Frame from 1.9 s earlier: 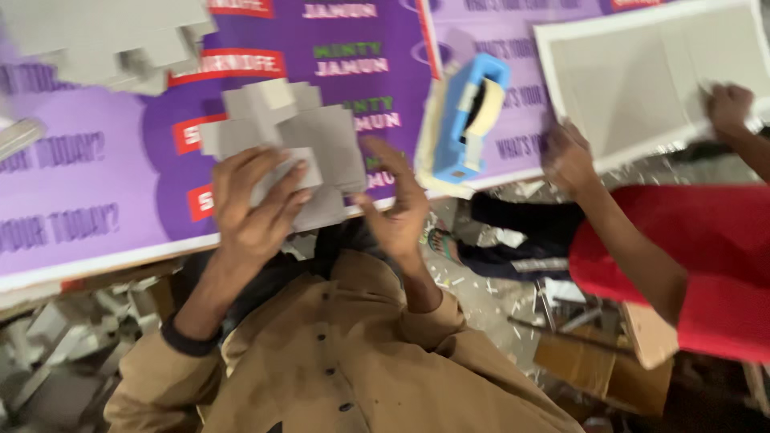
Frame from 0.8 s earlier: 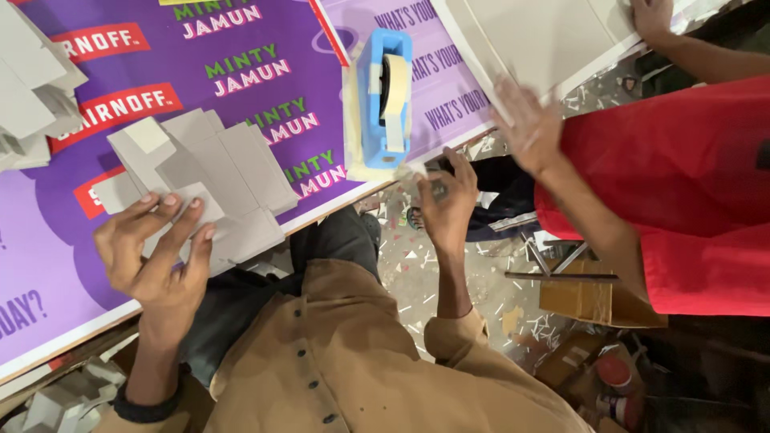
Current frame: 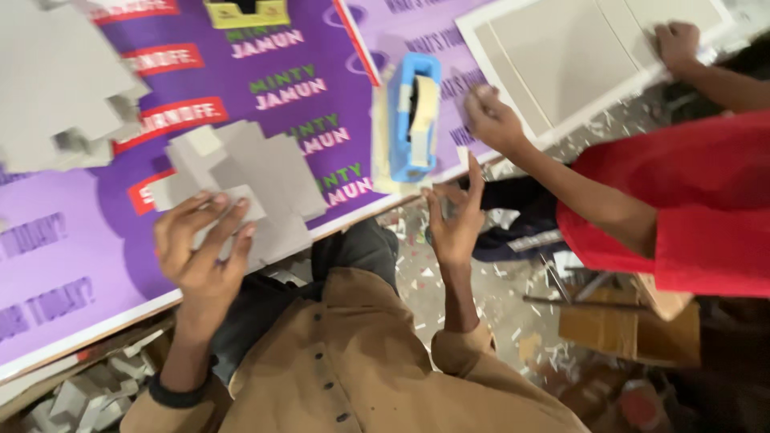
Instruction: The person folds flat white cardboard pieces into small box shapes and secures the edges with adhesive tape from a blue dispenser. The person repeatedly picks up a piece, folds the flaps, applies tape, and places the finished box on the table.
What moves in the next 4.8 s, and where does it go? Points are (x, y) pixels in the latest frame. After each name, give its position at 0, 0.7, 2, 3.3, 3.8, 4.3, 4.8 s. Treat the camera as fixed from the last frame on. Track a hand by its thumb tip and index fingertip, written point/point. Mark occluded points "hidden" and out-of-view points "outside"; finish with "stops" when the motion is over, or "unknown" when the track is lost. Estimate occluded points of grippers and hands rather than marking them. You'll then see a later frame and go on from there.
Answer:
small white cardboard box: (219, 180) (237, 174) (197, 183) (245, 172) (251, 169) (242, 177) outside
piece of masking tape: (463, 154) (296, 145) (274, 163) (282, 207) hidden hidden hidden
left hand: (249, 221)/(243, 201) (279, 250)/(259, 210) (228, 207)/(187, 212) (264, 225)/(255, 212) (276, 213)/(272, 192) (270, 226)/(222, 192) (39, 422)/outside
right hand: (423, 192)/(473, 154) (264, 211)/(302, 142) (270, 225)/(283, 153) (281, 209)/(303, 154) (280, 211)/(285, 170) (268, 235)/(284, 171) (287, 195)/(306, 154)

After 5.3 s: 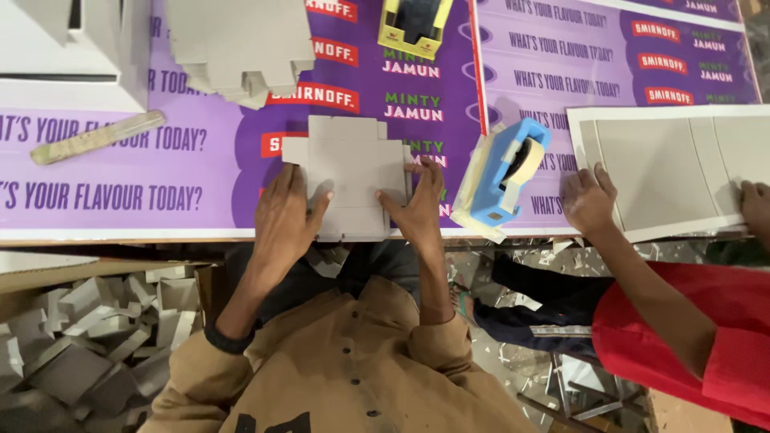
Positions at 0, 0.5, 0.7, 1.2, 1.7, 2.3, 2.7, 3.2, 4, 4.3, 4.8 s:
white cardboard box blank: (345, 176) (372, 228) (378, 218) (402, 251) (398, 151) (405, 149) (475, 144) (489, 146) (491, 140) (482, 138) (406, 141)
piece of masking tape: hidden hidden hidden hidden hidden hidden hidden hidden (583, 190) (558, 214) (449, 148)
left hand: (327, 187)/(302, 171) (332, 219)/(322, 190) (302, 204)/(317, 186) (332, 197)/(359, 200) (377, 205)/(384, 181) (383, 200)/(385, 187) (386, 202)/(387, 189) (378, 198)/(382, 187) (377, 197)/(381, 186) (374, 194)/(376, 186) (378, 239)/(363, 199)
right hand: (380, 189)/(411, 160) (405, 216)/(387, 202) (428, 227)/(381, 209) (373, 288)/(367, 286) (381, 202)/(375, 189) (392, 200)/(408, 181) (433, 207)/(452, 191) (522, 193)/(515, 200) (519, 202)/(585, 198) (510, 237)/(565, 214) (384, 195)/(455, 140)

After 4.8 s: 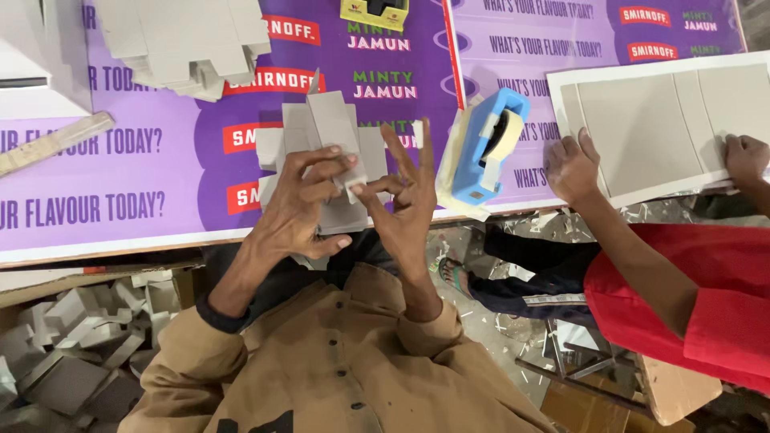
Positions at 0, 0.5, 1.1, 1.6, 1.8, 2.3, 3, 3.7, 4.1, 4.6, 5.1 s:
white cardboard box blank: (336, 142) (338, 142) (296, 157) (315, 142) (314, 147) (321, 145) (324, 148) (327, 159) (342, 236) (329, 158) (333, 147)
piece of masking tape: (419, 132) (397, 155) (386, 154) (350, 170) (351, 176) (342, 193) hidden hidden hidden hidden hidden
left hand: (353, 235)/(333, 194) (360, 215)/(352, 162) (285, 188)/(261, 177) (322, 192)/(312, 176) (322, 190)/(320, 182) (321, 196)/(315, 184) (329, 194)/(331, 165) (316, 201)/(293, 153) (345, 234)/(351, 197) (352, 191)/(328, 139) (341, 196)/(346, 176)
right hand: (355, 188)/(424, 124) (355, 187)/(394, 146) (340, 202)/(390, 148) (341, 189)/(342, 152) (335, 197)/(353, 153) (339, 199)/(373, 149) (340, 187)/(359, 147) (343, 199)/(379, 160) (374, 237)/(381, 192) (335, 196)/(341, 183) (356, 191)/(356, 184)

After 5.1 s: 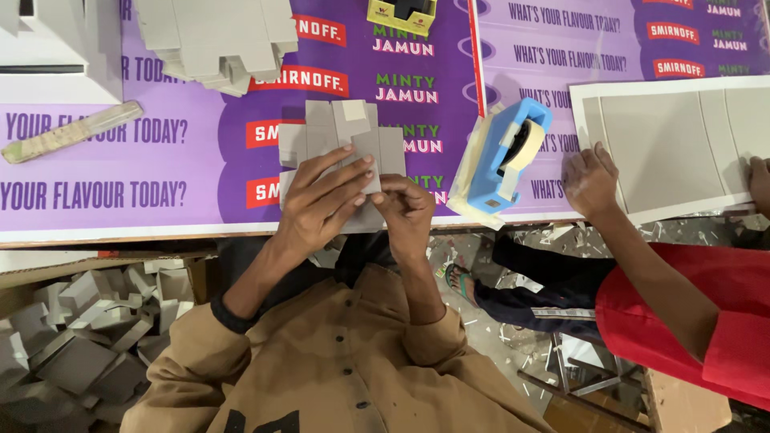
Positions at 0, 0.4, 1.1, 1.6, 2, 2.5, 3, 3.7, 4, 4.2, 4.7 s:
piece of masking tape: hidden hidden hidden hidden (540, 183) (533, 214) (455, 201) (416, 162) (415, 162) (391, 172) (390, 144)
left hand: (360, 199)/(367, 179) (365, 201)/(367, 188) (364, 197)/(364, 188) (360, 196)/(361, 189) (359, 195)/(360, 189) (358, 196)/(358, 189) (356, 213)/(352, 188) (369, 218)/(365, 166) (353, 207)/(356, 167) (350, 204)/(354, 170) (356, 210)/(339, 184)
right hand: (374, 195)/(375, 188) (371, 201)/(375, 194) (527, 207)/(517, 194) (494, 211)/(495, 221) (522, 203)/(537, 190) (496, 220)/(545, 211) (409, 231)/(469, 182) (369, 195)/(401, 173) (362, 203)/(412, 157) (353, 196)/(389, 153) (358, 181)/(389, 144)

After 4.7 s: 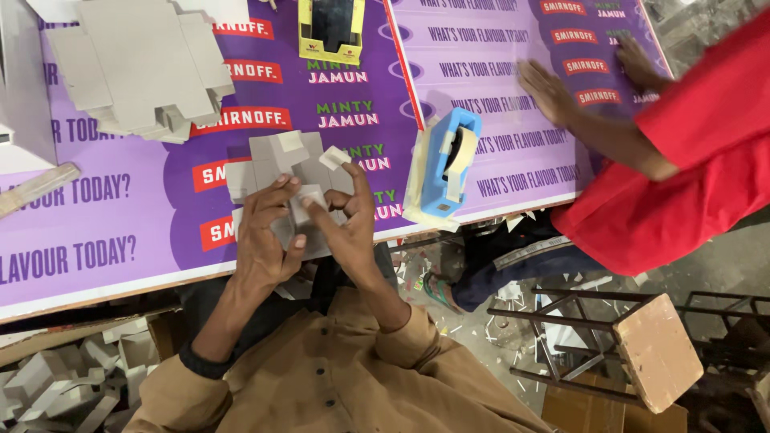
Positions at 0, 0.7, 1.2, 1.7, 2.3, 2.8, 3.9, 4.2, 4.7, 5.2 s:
white cardboard box blank: (265, 171) (265, 171) (265, 171) (265, 171) (265, 171) (265, 171) (285, 190) (284, 191) (294, 183) (312, 233)
piece of masking tape: (333, 158) (322, 199) (301, 212) (322, 234) hidden hidden hidden hidden hidden hidden
left hand: (308, 225)/(288, 203) (279, 231)/(258, 200) (291, 227)/(285, 214) (304, 235)/(296, 215) (316, 257)/(311, 202) (321, 220)/(309, 208) (250, 232)/(245, 200) (242, 225)/(241, 201) (247, 235)/(248, 202) (282, 224)/(284, 215)
right hand: (307, 198)/(333, 158) (287, 234)/(316, 183) (296, 234)/(310, 191) (319, 241)/(335, 200) (310, 216)/(327, 170) (317, 228)/(340, 188) (256, 276)/(280, 211) (325, 204)/(356, 170) (331, 205)/(365, 166) (363, 207)/(342, 191)

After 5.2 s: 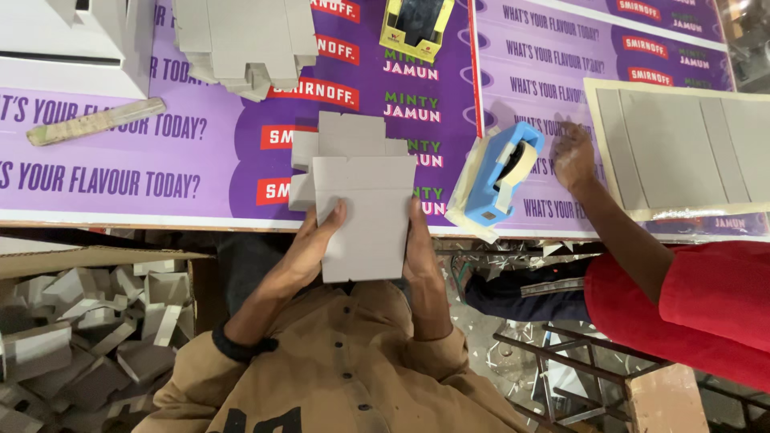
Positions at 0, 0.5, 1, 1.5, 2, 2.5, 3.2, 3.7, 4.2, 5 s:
white cardboard box blank: (365, 216) (377, 207) (373, 159) (383, 155) (378, 154) (383, 150) (376, 155) (375, 149) (377, 148) (376, 156)
piece of masking tape: hidden hidden hidden hidden hidden hidden hidden (560, 186) (564, 234) (434, 158)
left hand: (338, 202)/(337, 195) (333, 192)/(323, 157) (383, 196)/(392, 172) (381, 198)/(389, 184) (381, 195)/(386, 184) (384, 196)/(390, 186) (375, 198)/(383, 190) (374, 194)/(383, 185) (373, 192)/(381, 184) (378, 209)/(386, 176)
right hand: (417, 202)/(395, 184) (412, 253)/(406, 237) (382, 190)/(373, 184) (399, 188)/(389, 193) (390, 201)/(396, 193) (423, 212)/(442, 198) (491, 222)/(493, 237) (508, 199)/(554, 193) (510, 242)/(574, 237) (382, 199)/(432, 160)

